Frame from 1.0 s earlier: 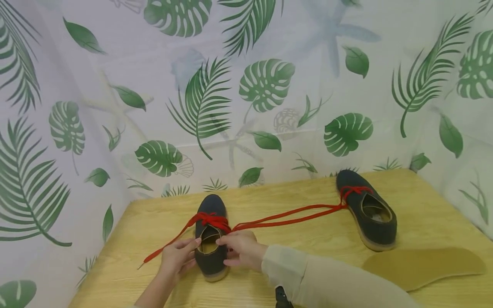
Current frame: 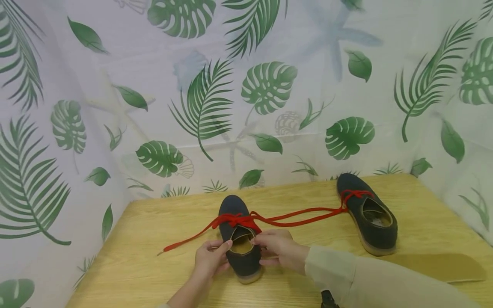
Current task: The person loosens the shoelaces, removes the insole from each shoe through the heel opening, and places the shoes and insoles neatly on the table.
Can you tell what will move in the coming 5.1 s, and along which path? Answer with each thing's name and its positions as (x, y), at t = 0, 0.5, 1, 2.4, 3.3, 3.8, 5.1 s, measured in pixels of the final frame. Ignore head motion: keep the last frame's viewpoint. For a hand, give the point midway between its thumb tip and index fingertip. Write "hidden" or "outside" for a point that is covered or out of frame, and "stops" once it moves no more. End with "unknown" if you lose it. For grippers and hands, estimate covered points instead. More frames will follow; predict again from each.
navy shoe with red laces: (239, 238) (245, 239) (252, 239) (271, 240) (280, 245) (284, 255) (285, 261)
red shoelace: (235, 221) (240, 222) (246, 223) (260, 230) (271, 232) (276, 242) (273, 250)
left hand: (237, 235) (244, 236) (253, 237) (278, 233) (262, 234) (264, 246) (270, 253)
right hand: (260, 232) (272, 237) (285, 239) (312, 224) (322, 222) (328, 232) (331, 239)

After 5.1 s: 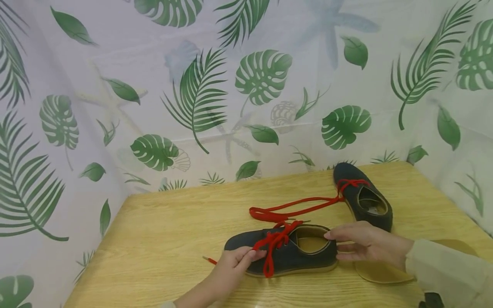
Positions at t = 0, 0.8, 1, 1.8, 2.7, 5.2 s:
red shoelace: (270, 241) (263, 237) (264, 236) (261, 235) (258, 233) (248, 242)
left hand: (267, 244) (250, 209) (251, 207) (233, 205) (209, 212) (117, 237)

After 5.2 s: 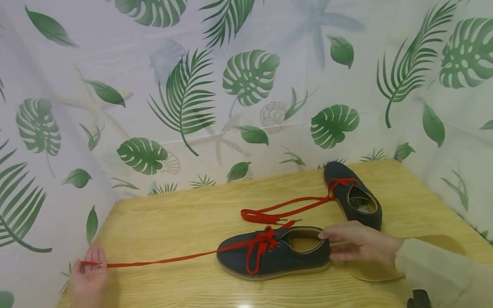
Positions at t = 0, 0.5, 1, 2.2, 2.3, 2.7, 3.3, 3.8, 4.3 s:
red shoelace: (239, 245) (239, 247) (242, 247) (242, 247) (242, 247) (252, 242) (255, 241) (256, 238) (243, 239)
left hand: (105, 244) (75, 260) (134, 226) (254, 215) (261, 216) (276, 222) (279, 223) (263, 199) (234, 190)

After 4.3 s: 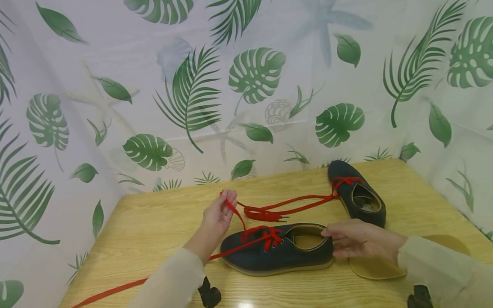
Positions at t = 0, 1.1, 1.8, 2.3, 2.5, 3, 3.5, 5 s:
red shoelace: (246, 236) (235, 238) (231, 243) (229, 246) stops
left hand: (238, 187) (160, 200) unknown

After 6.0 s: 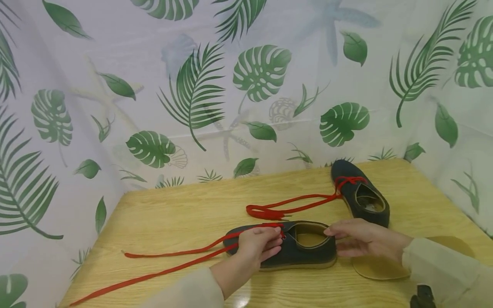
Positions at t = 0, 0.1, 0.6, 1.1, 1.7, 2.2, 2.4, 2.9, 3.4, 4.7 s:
red shoelace: (233, 240) (233, 240) (235, 239) (234, 240) (236, 239) (242, 238) (243, 236) (258, 229) (253, 227) (222, 221)
left hand: (285, 222) (285, 222) (285, 230) (287, 225) (276, 231) (279, 227) (278, 225) (263, 217) (257, 211) (204, 198)

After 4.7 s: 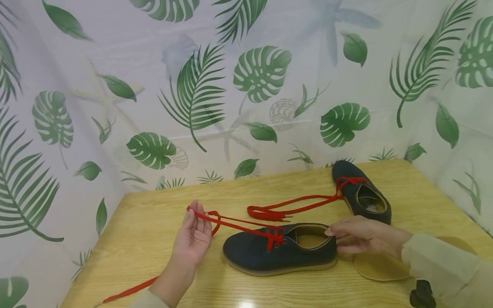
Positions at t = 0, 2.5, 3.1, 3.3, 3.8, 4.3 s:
red shoelace: (223, 222) hidden (212, 260) stops

